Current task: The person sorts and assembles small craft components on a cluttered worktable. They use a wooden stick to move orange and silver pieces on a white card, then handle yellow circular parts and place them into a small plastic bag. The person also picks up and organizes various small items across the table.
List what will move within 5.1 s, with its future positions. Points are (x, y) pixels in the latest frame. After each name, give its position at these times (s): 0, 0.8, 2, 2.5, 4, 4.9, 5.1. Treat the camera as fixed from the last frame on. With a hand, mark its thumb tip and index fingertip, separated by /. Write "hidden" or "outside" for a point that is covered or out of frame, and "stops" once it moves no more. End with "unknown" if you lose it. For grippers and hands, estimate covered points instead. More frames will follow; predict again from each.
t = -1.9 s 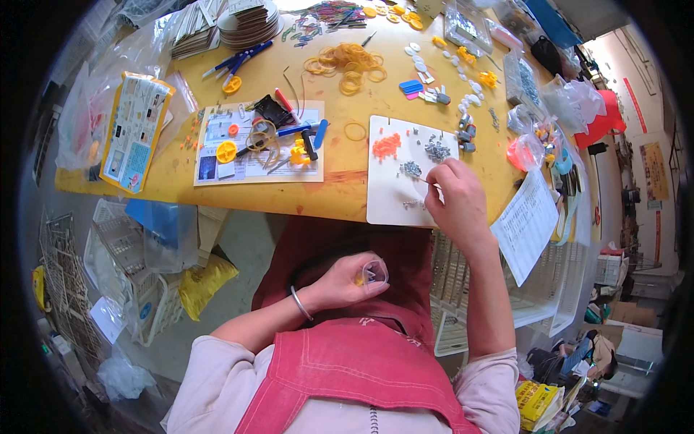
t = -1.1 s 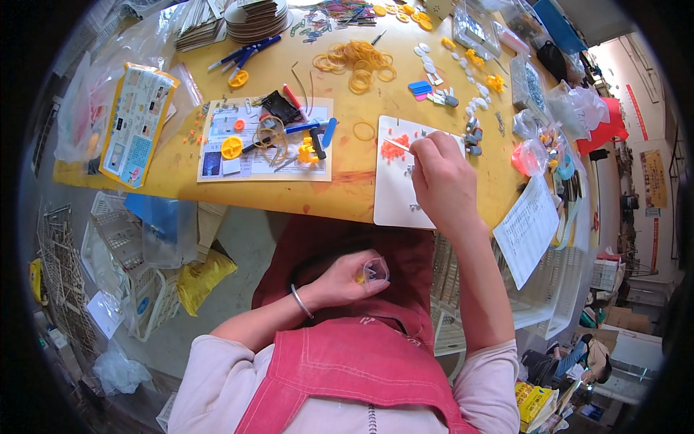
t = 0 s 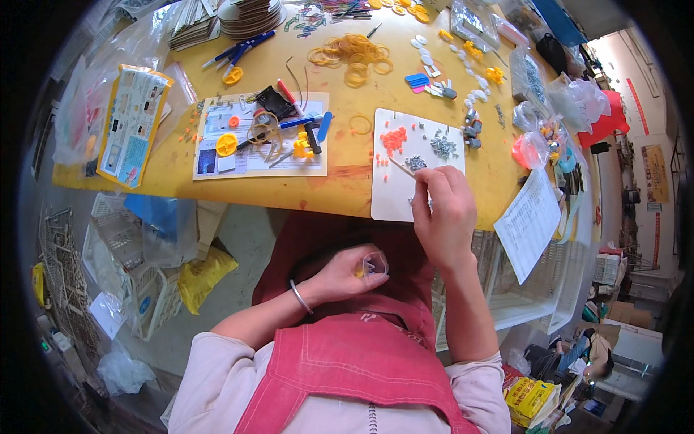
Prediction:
flat wooden stick: (407, 170) (399, 168) (389, 170) (379, 188) (394, 185) (406, 187) (398, 174)
batch of small orange pieces: (383, 162) (382, 164) (382, 179) stops
right hand: (426, 185)/(424, 175) (419, 171)/(419, 170) (409, 170)/(407, 169) (402, 197)/(401, 194) (417, 190)/(416, 187) (428, 194)/(426, 191) (421, 180)/(416, 176)

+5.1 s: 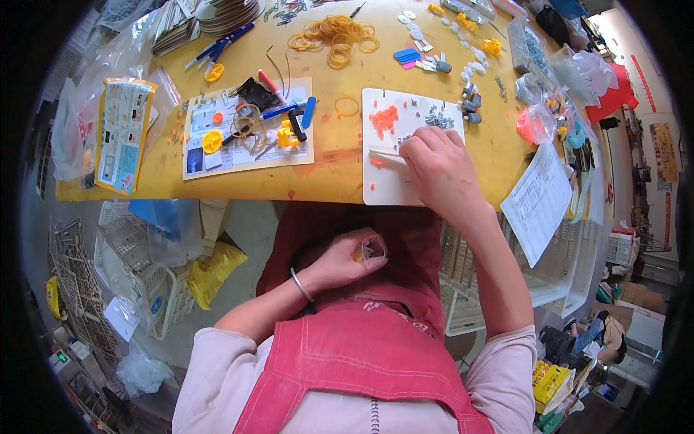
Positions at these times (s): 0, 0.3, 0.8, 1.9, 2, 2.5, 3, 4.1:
flat wooden stick: (391, 155) (391, 165) (404, 137) (396, 139) (394, 137) (394, 151) (411, 160) (396, 156)
small clear plastic bag of parts: (370, 250) (369, 249) (370, 249) (369, 249) (369, 250) (370, 249) (371, 249) (367, 231)
left hand: (384, 260)/(380, 253) (385, 260)/(381, 253) (384, 260)/(381, 252) (384, 259)/(380, 252) (384, 260)/(380, 252) (384, 259)/(380, 252) (385, 260)/(381, 253) (385, 244)/(381, 232)
right hand: (417, 160)/(412, 157) (416, 170)/(412, 166) (424, 149)/(422, 143) (416, 144)/(413, 140) (416, 142)/(413, 142) (416, 156)/(412, 152) (432, 165)/(428, 160) (413, 171)/(410, 157)

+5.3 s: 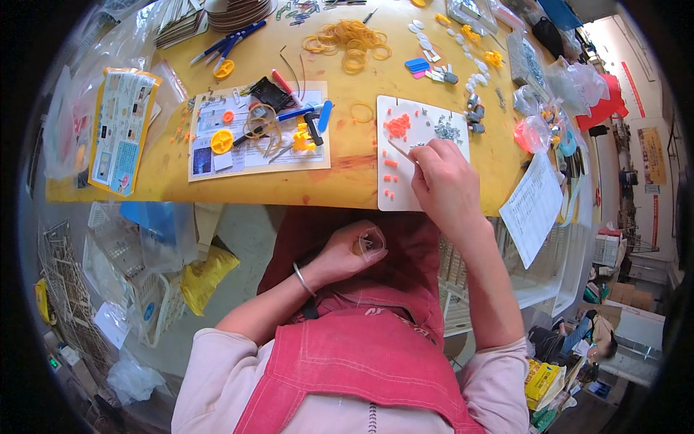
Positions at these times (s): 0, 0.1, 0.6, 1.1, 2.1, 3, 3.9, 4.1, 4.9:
flat wooden stick: (406, 154) (402, 158) (408, 168) (383, 183) (395, 185) (422, 242) (464, 209) (465, 190) (463, 188)
small clear plastic bag of parts: (369, 243) (368, 242) (370, 241) (371, 244) (371, 243) (391, 240) (407, 229) (415, 223) (416, 221)
batch of small orange pieces: (390, 178) (390, 178) (390, 177) (389, 173) hidden (410, 174) stops
left hand: (385, 252)/(380, 245) (384, 250)/(379, 243) (385, 252)/(379, 243) (390, 250)/(387, 240) (387, 253)/(385, 240) (408, 257)/(406, 238) (422, 251)/(418, 237) (430, 245)/(426, 233) (432, 242)/(428, 226)
right hand: (421, 169)/(418, 159) (420, 167)/(418, 161) (430, 182)/(427, 176) (392, 194)/(399, 188) (402, 191)/(407, 189) (426, 245)/(432, 242) (472, 228)/(472, 226) (470, 203)/(473, 197) (469, 207)/(470, 197)

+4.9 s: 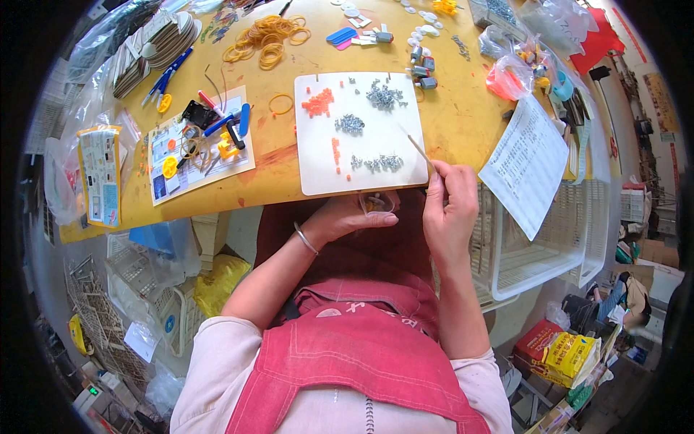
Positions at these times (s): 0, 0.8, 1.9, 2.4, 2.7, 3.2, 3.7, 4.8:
flat wooden stick: (424, 155) (403, 179) (391, 176) (383, 193) (392, 193) (382, 160) (365, 184) (366, 147)
small clear plastic bag of parts: (377, 203) (378, 201) (366, 201) (366, 200) (364, 201) (360, 202) (354, 201) (344, 203)
batch of small silver screws: (378, 164) (374, 165) (365, 169) (362, 173) (359, 163) (359, 163) (353, 179) hidden
left hand: (397, 224)/(394, 206) (395, 220)/(396, 193) (384, 215)/(382, 191) (384, 216)/(384, 187) (384, 213)/(381, 194) (380, 215)/(379, 184) (372, 213)/(370, 179) (364, 215)/(361, 185)
right hand: (435, 176)/(435, 164) (417, 200)/(416, 180) (405, 192)/(404, 178) (396, 212)/(395, 198) (404, 212)/(405, 197) (400, 177)/(396, 165) (385, 201)/(380, 190) (386, 165)/(383, 152)

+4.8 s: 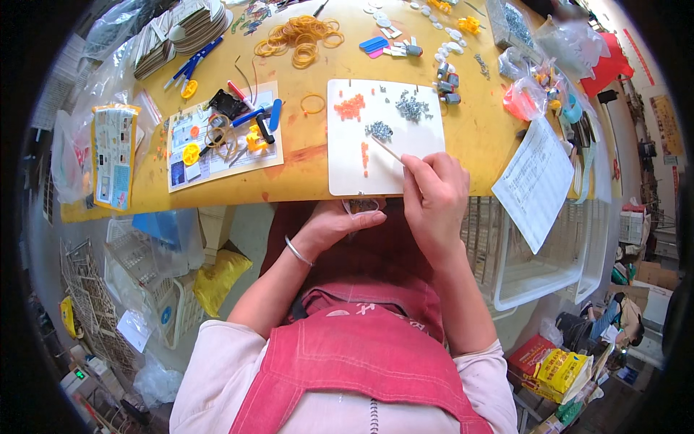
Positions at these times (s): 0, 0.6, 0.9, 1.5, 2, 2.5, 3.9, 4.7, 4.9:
flat wooden stick: (393, 154) (375, 175) (371, 198) (366, 177) (361, 193) (460, 148) (480, 144) stops
small clear plastic bag of parts: (363, 206) (364, 205) (359, 205) (352, 205) (347, 204) (348, 233) (474, 170) (496, 212) (522, 210)
batch of small orange pieces: (364, 156) (358, 169) (353, 183) (349, 179) (336, 192) hidden hidden hidden hidden
left hand: (383, 219)/(381, 190) (382, 219)/(378, 178) (380, 216)/(377, 180) (374, 219)/(367, 177) (369, 217)/(363, 181) (372, 251)/(368, 234) (388, 52)/(381, 50) (531, 196)/(530, 188) (540, 184)/(534, 170)
right hand: (409, 173)/(408, 160) (396, 190)/(392, 181) (389, 214)/(386, 203) (393, 191)/(385, 179) (385, 209)/(379, 198) (468, 171)/(470, 152) (456, 165)/(466, 156) (516, 197)/(483, 159) (553, 204)/(506, 153)

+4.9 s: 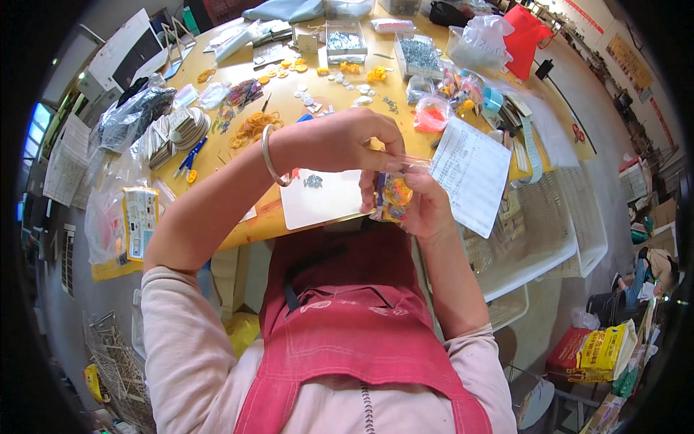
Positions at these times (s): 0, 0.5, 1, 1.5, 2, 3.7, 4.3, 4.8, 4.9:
small clear plastic bag of parts: (395, 193) (389, 166) (391, 171) (399, 188) (417, 184) (475, 128) (474, 133) hidden hidden
left hand: (396, 169)/(396, 163) (387, 152)/(383, 142) (379, 137)/(384, 140) (396, 171)/(395, 165) (406, 167)/(406, 164) (299, 177)/(295, 172) (294, 178)/(293, 176) (230, 156)/(228, 152) (207, 160)/(206, 155)
right hand: (413, 177)/(371, 161) (419, 153)/(413, 150) (418, 160)/(414, 163) (403, 177)/(407, 175) (433, 188)/(434, 186) (480, 138)/(487, 124) (487, 139)/(486, 137) (493, 105)/(501, 91) (497, 109)/(504, 95)

